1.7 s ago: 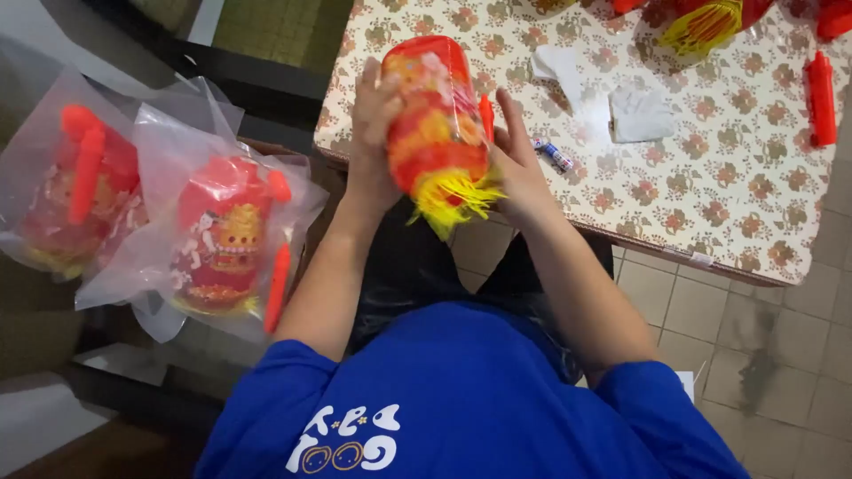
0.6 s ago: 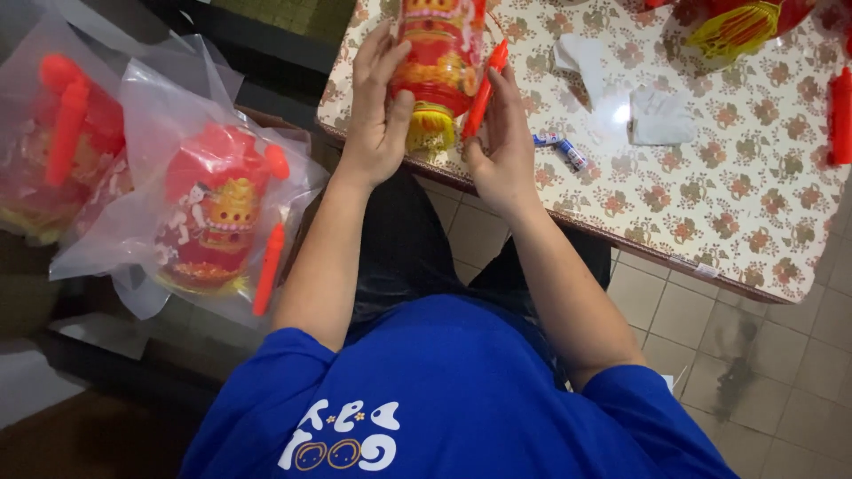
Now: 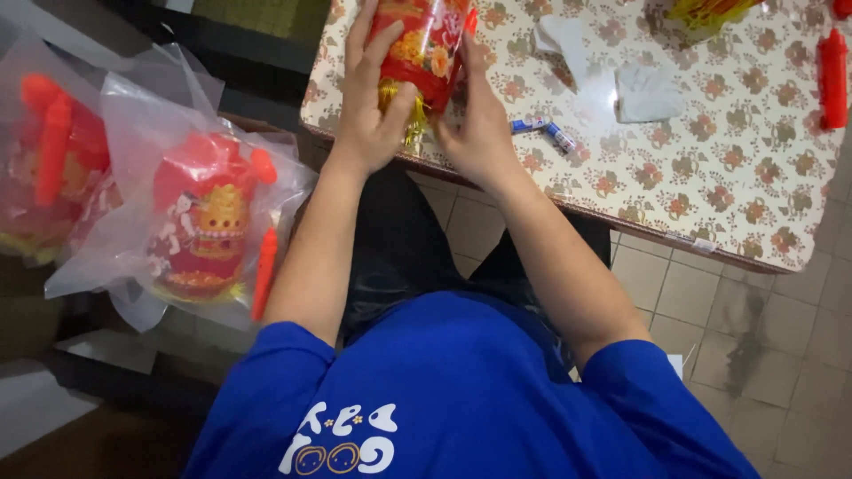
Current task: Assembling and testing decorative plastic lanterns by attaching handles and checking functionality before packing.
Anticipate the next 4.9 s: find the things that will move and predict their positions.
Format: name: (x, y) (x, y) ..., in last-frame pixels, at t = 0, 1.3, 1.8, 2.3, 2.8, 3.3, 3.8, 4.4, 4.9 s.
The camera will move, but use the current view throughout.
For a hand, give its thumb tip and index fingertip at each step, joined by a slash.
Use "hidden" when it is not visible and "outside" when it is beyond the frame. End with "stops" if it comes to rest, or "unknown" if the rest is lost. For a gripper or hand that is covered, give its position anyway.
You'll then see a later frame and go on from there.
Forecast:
red plastic lantern with yellow tassel: (418, 47) (414, 4) (411, 7) (407, 14) (411, 38) stops
red plastic lantern with yellow tassel: hidden hidden outside outside (760, 47) (598, 142) (467, 175) (624, 97) (620, 86)
orange-red lantern handle stick: (467, 33) (459, 65) stops
orange-red lantern handle stick: hidden hidden outside outside outside (453, 277) (404, 262) (499, 177) (525, 150)
small orange-red handle cap: hidden hidden hidden hidden hidden (459, 235) (385, 227) (503, 131) (510, 106)
left hand: (411, 81)/(400, 26) (420, 100)/(399, 33) (419, 105)/(396, 35) (420, 107)/(393, 38) (472, 121)/(446, 71) (450, 224)/(509, 213) (375, 245)/(417, 234) (500, 144)/(518, 123) (510, 113)/(524, 101)

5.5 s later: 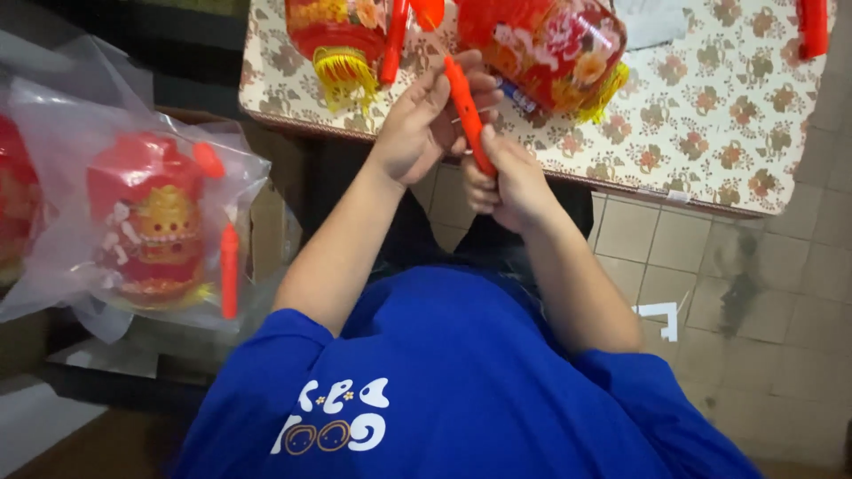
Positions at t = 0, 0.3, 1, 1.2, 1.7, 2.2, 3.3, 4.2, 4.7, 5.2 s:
orange-red lantern handle stick: (470, 120) (464, 141) (471, 136) (474, 138) (473, 138) (475, 130) (474, 119) (486, 127) (508, 115) (529, 118)
small orange-red handle cap: (453, 71) (453, 97) (459, 95) (458, 97) (461, 94) (463, 91) (456, 83) (425, 75) (450, 111) (450, 114)
left hand: (449, 83)/(477, 60) (447, 97)/(469, 81) (445, 91)/(473, 72) (457, 104)/(470, 85) (458, 97)/(472, 84) (461, 96)/(475, 82) (454, 85)/(466, 70) (450, 70)/(447, 59) (462, 112)/(444, 106) (486, 121)/(492, 117)
right hand: (488, 127)/(456, 153) (483, 145)/(449, 162) (484, 146)/(457, 154) (496, 140)/(462, 160) (489, 143)/(460, 155) (494, 135)/(473, 153) (483, 127)/(486, 110) (474, 128)/(488, 113) (507, 121)/(514, 105) (534, 114)/(536, 96)

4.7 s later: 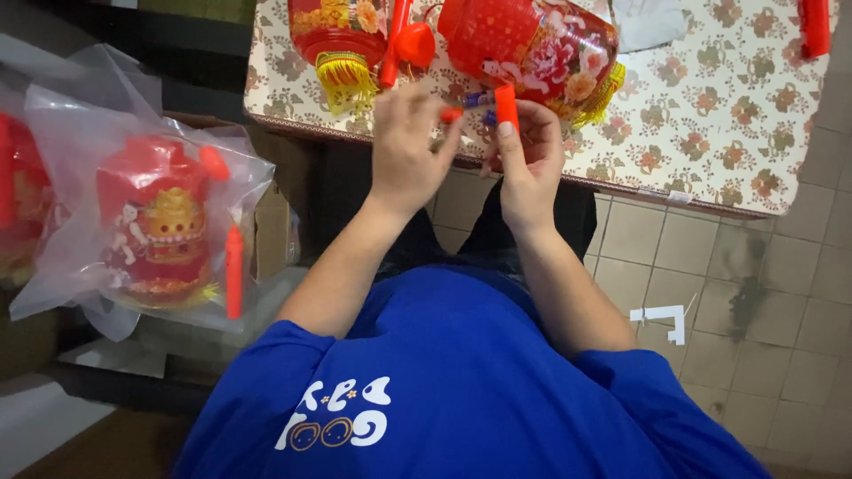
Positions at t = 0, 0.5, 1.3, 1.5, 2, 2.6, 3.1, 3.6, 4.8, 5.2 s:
orange-red lantern handle stick: (507, 120) (529, 123) (475, 129) (474, 131) (503, 124) (530, 111) (538, 113) (465, 125) (492, 120) (479, 122)
small orange-red handle cap: (450, 116) (449, 119) (447, 125) (447, 125) hidden hidden hidden (439, 128) (456, 127) (445, 79)
blue and white AA battery: (477, 98) (464, 93) (443, 82) (448, 87) hidden hidden hidden hidden hidden hidden
blue and white AA battery: (490, 118) hidden hidden hidden hidden (494, 149) (496, 135) (411, 75) (487, 78) (467, 85)
left hand: (462, 117)/(444, 112) (486, 125)/(492, 122) (442, 88)/(441, 52) (450, 92)/(447, 59) (476, 120)/(477, 102) (477, 138)/(496, 123) (479, 145)/(494, 113) (427, 83)/(428, 62) (463, 133)/(454, 104) (438, 75)/(427, 50)
right hand: (505, 126)/(513, 110) (532, 118)/(535, 101) (472, 139)/(471, 119) (469, 142)/(470, 120) (506, 126)/(505, 101) (536, 107)/(537, 93) (546, 113)/(550, 91) (465, 137)/(462, 112) (492, 119)/(491, 94) (477, 123)/(474, 105)

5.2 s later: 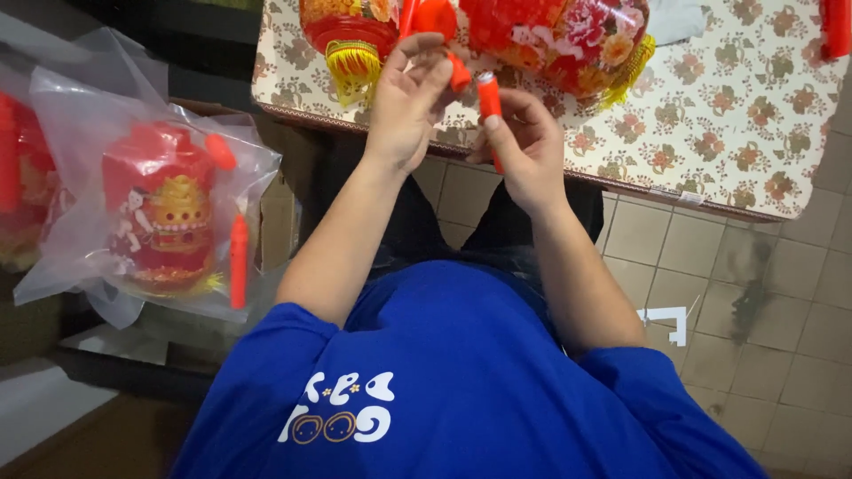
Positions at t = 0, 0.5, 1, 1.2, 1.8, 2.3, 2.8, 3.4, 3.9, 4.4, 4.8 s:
orange-red lantern handle stick: (491, 117) (476, 102) (473, 94) (468, 96) (475, 84) (480, 80) (473, 84) (471, 87) (471, 89) stops
small orange-red handle cap: (458, 73) (462, 64) (460, 55) (459, 59) (465, 52) (472, 49) (464, 56) (462, 58) (462, 59) stops
left hand: (450, 68)/(441, 43) (458, 65)/(453, 29) (462, 64)/(442, 4) (455, 65)/(441, 30) (461, 62)/(440, 54) (459, 60)/(465, 37) (461, 69)/(469, 50) (458, 71)/(471, 55) (458, 73)/(473, 57) (460, 73)/(471, 62) (462, 74)/(472, 67)
right hand: (489, 119)/(487, 100) (470, 119)/(476, 102) (465, 108)/(475, 98) (484, 94)/(460, 97) (472, 98)/(467, 102) (478, 99)/(467, 94) (478, 96)/(478, 105) (475, 104)/(473, 122) (475, 104)/(465, 130) (477, 109)/(462, 127) (468, 113)/(462, 118)

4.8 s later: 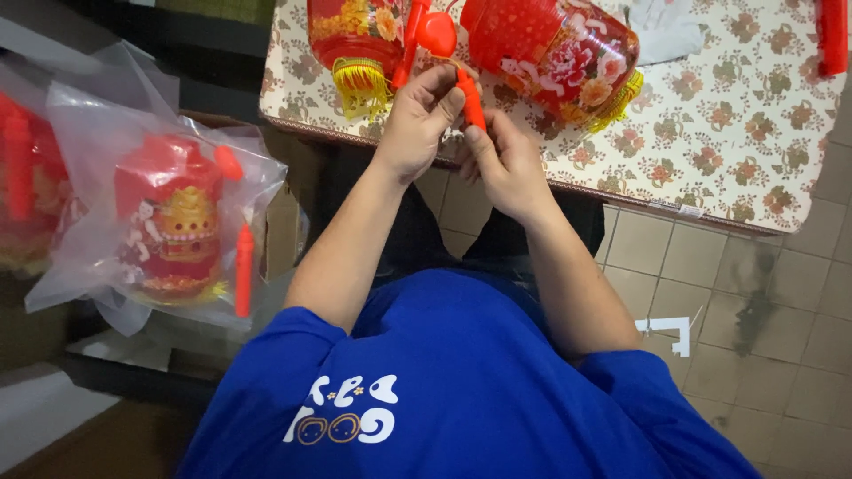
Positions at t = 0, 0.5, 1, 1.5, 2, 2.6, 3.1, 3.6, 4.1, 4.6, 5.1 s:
orange-red lantern handle stick: (474, 110) (479, 113) (479, 124) stops
left hand: (464, 90)/(474, 83) (480, 89)/(482, 70) (469, 85)/(476, 73) (480, 85)/(487, 61) (474, 90)/(488, 71) (477, 84)/(486, 64) (477, 87)/(487, 69) stops
right hand: (469, 128)/(464, 132) (473, 126)/(460, 127) (473, 114)/(458, 152) (480, 113)/(458, 123) (479, 112)/(469, 146) (482, 119)/(459, 124) (483, 117)/(460, 129) (481, 119)/(458, 127) (483, 120)/(460, 130) (478, 125)/(459, 134) (473, 126)/(458, 134)

